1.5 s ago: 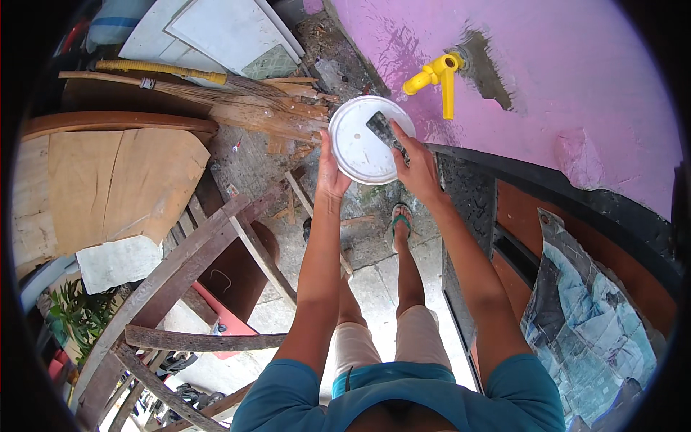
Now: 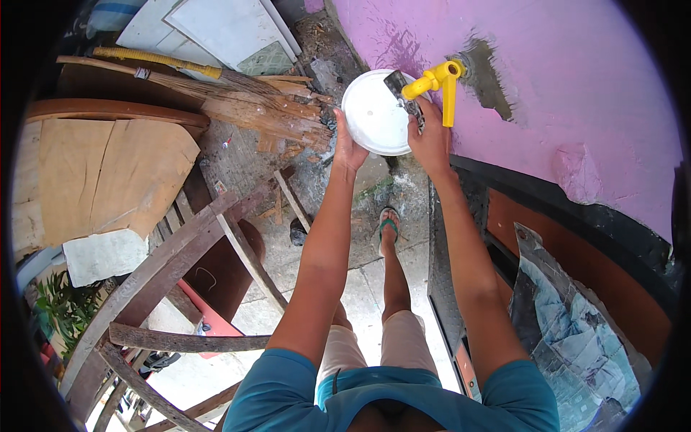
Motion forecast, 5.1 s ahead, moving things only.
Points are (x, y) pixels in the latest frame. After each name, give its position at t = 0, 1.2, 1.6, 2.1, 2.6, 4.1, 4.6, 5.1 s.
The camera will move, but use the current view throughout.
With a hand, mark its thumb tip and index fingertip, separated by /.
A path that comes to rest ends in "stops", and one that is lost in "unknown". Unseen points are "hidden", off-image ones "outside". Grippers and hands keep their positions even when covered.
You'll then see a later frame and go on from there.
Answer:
round white plastic lid: (382, 112) (355, 93) (376, 129) (379, 133) (372, 137) (371, 140) (366, 153) (361, 163)
metal putty knife with black handle: (411, 105) (405, 119) (403, 114) (418, 111) (391, 118) hidden (418, 134) (418, 153)
left hand: (332, 108)/(366, 101) (309, 102)/(334, 93) (342, 103)/(359, 111) (407, 124)/(397, 114) (396, 121)/(393, 114) (362, 115)/(364, 115) (403, 84)/(402, 79) (386, 77)/(389, 71)
right hand: (411, 117)/(416, 96) (390, 121)/(393, 107) (390, 121)/(391, 112) (410, 120)/(403, 115) (382, 104)/(365, 107) (400, 118)/(403, 108) (405, 139)/(407, 138) (404, 150)/(405, 148)

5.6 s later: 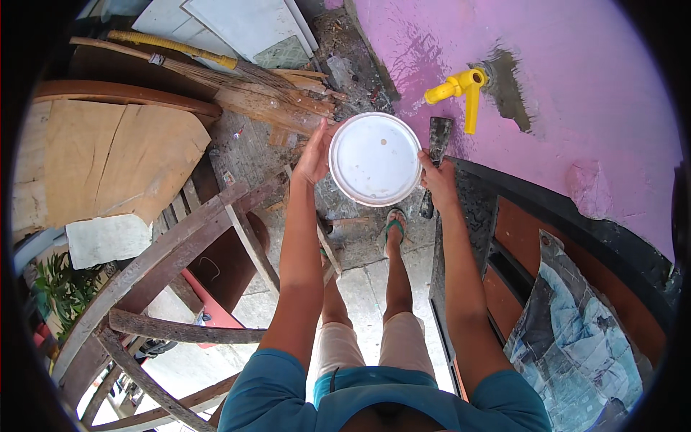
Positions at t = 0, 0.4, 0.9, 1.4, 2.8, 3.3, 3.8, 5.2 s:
round white plastic lid: (375, 159) (374, 166) (379, 190) (378, 191) (361, 109) (383, 87) (367, 88) (386, 114)
metal putty knife with black handle: (435, 162) (434, 166) (432, 197) (429, 199) (408, 163) (418, 154) (388, 149) (382, 163)
left hand: (327, 116)/(351, 122) (294, 104)/(320, 82) (367, 85)/(384, 83) (390, 92)/(399, 93) (309, 113)/(339, 98) (359, 89)/(375, 87) (346, 93)/(362, 89) (333, 113)/(364, 105)
right hand: (419, 153)/(418, 155) (419, 158)/(417, 158) (418, 187)/(417, 190) (415, 188)/(414, 193) (415, 167)/(414, 150) (416, 162)/(418, 138) (403, 163)/(401, 138) (390, 184)/(387, 138)

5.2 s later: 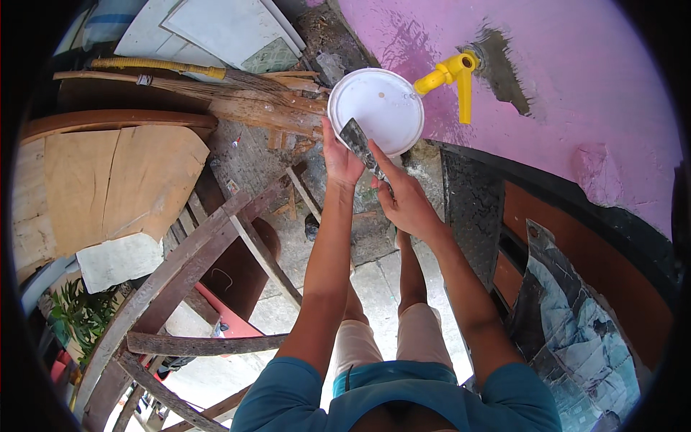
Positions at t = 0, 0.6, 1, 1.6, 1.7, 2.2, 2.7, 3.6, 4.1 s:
round white plastic lid: (376, 112) (373, 123) (382, 123) (382, 127) (380, 127) (381, 133) (382, 131) (378, 132) (370, 127)
metal putty knife with black handle: (374, 165) (361, 166) (351, 156) (354, 162) (351, 168) (357, 168) (359, 163) (348, 171) (361, 189)
left hand: (321, 118)/(353, 105) (323, 129)/(353, 115) (330, 129)/(362, 118) (330, 135)/(358, 125) (332, 136)/(361, 125) (330, 144)/(360, 133) (336, 144)/(366, 145) (321, 142)/(353, 132) (312, 140)/(344, 124)
right hand: (384, 185)/(375, 139) (379, 193)/(362, 154) (374, 190)/(357, 156) (368, 186)/(360, 152) (370, 194)/(358, 161) (369, 178)/(358, 146) (360, 171)/(364, 136) (357, 187)/(350, 152) (370, 201)/(364, 166)

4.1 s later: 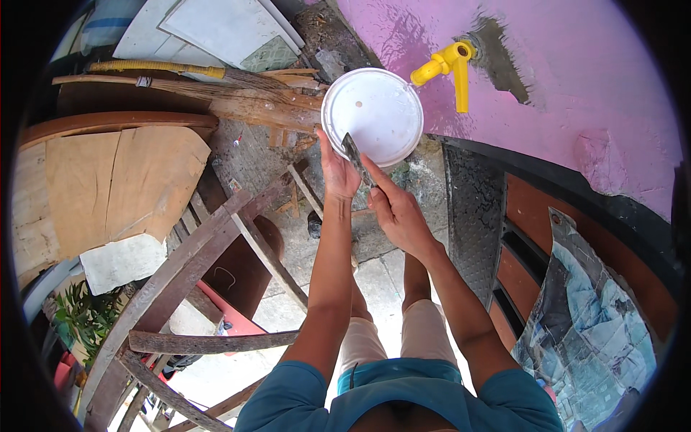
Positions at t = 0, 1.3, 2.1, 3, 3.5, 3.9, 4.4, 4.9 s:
round white plastic lid: (373, 117) (375, 122) (373, 117) (372, 119) (356, 122) (359, 122) (370, 110) (410, 129)
metal putty knife with black handle: (366, 178) (375, 136) (383, 127) (384, 126) (392, 128) (388, 130) (404, 123) (432, 136)
left hand: (315, 131)/(346, 114) (321, 131)/(363, 118) (318, 122)/(351, 111) (325, 118)/(355, 111) (328, 118)/(345, 114) (326, 121)/(343, 113) (317, 108)/(346, 100) (366, 110)/(393, 107)
right hand: (375, 190)/(368, 154) (379, 131)/(379, 98) (386, 128)/(383, 91) (389, 132)/(380, 99) (395, 124)/(387, 93) (389, 132)/(377, 103) (399, 123)/(401, 94) (430, 121)/(425, 110)

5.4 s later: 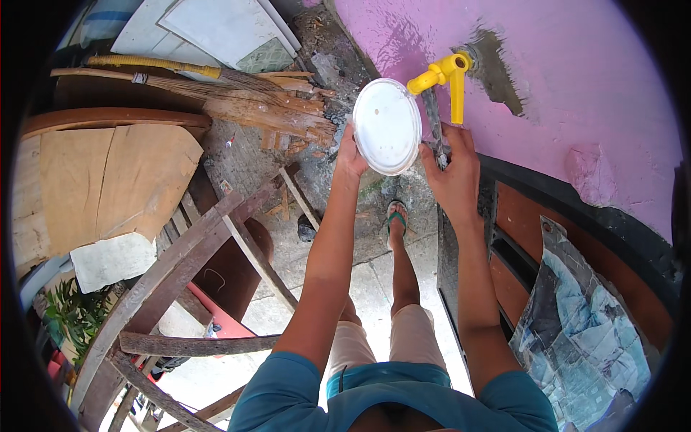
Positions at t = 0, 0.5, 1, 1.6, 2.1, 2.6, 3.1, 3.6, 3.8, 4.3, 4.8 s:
round white plastic lid: (387, 126) (394, 123) (412, 132) (398, 146) (359, 115) (355, 109) (381, 129) (391, 141) (395, 142) (408, 125) (413, 146)
metal putty knife with black handle: (437, 139) (438, 133) (456, 139) (444, 140) (419, 113) (397, 106) (409, 119) (431, 126) (434, 131) (450, 158) (454, 180)
left hand: (353, 115)/(376, 111) (355, 108)/(368, 105) (377, 104)/(377, 106) (413, 92)/(414, 76) (310, 117)/(330, 107) (309, 113)/(332, 102) (330, 102)/(349, 111) (335, 116)/(361, 116) (345, 125)/(362, 124) (363, 101)/(380, 103) (369, 113)/(389, 114)
right hand: (428, 142)/(438, 123) (425, 139)/(432, 129) (442, 144)/(450, 129) (436, 148)/(440, 135) (412, 120)/(418, 111) (382, 93)/(382, 96) (401, 111)/(407, 111) (425, 132)/(433, 110) (426, 138)/(433, 119) (438, 153)/(450, 136) (439, 171)/(450, 157)

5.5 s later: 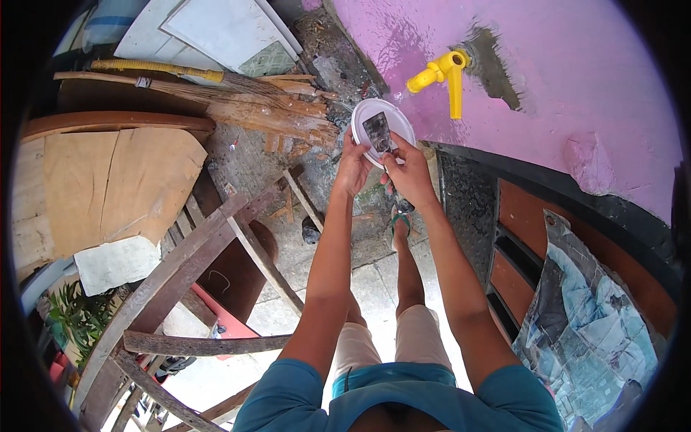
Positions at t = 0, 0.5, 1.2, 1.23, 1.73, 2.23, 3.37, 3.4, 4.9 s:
round white plastic lid: (382, 134) (388, 132) (364, 133) (366, 132) (370, 139) (367, 141) (399, 135) (397, 133) (395, 130)
metal putty knife with black handle: (387, 158) (383, 155) (402, 140) (402, 138) (401, 138) (402, 150) (441, 133) (441, 132) (403, 139)
left hand: (368, 145)/(362, 124) (376, 153)/(369, 123) (357, 162)/(340, 126) (359, 163)/(341, 126) (364, 173)/(354, 131) (355, 165)/(347, 131) (361, 109)/(372, 112) (361, 109)/(372, 112) (371, 136)/(371, 128)
right hand: (384, 156)/(389, 132) (384, 153)/(387, 131) (395, 134)/(393, 120) (397, 131)/(393, 119) (398, 127)/(391, 126) (400, 141)/(391, 137) (426, 130)/(434, 126) (426, 130)/(434, 126) (396, 135)/(408, 106)

